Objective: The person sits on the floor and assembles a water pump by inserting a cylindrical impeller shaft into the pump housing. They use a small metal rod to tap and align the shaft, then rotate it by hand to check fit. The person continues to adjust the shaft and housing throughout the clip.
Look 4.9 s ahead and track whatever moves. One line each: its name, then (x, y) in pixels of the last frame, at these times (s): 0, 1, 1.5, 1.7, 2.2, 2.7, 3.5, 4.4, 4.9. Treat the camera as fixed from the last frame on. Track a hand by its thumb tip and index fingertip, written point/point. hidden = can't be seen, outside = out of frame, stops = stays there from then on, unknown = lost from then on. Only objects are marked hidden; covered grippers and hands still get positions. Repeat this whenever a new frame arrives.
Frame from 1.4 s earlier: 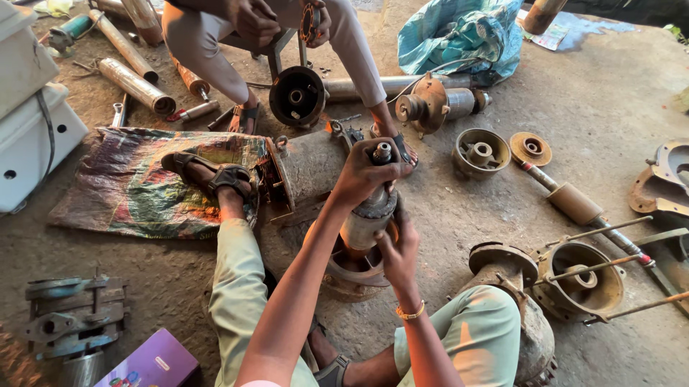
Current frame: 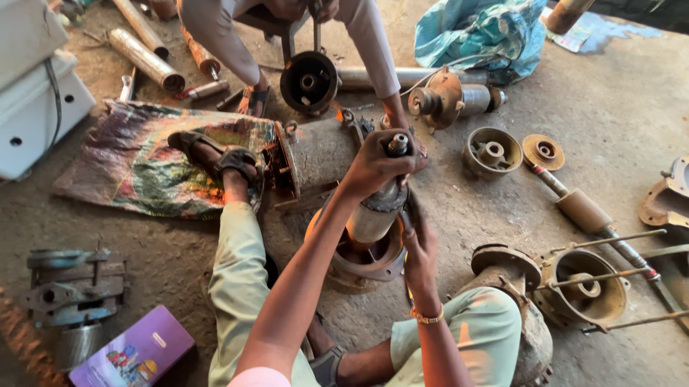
right hand: (400, 228)/(403, 198) (377, 232)/(390, 205) (379, 228)/(388, 203) (382, 231)/(392, 204) (383, 228)/(388, 205) (397, 234)/(402, 216) (395, 235)/(399, 205) (391, 229)/(393, 204) (405, 236)/(402, 205)

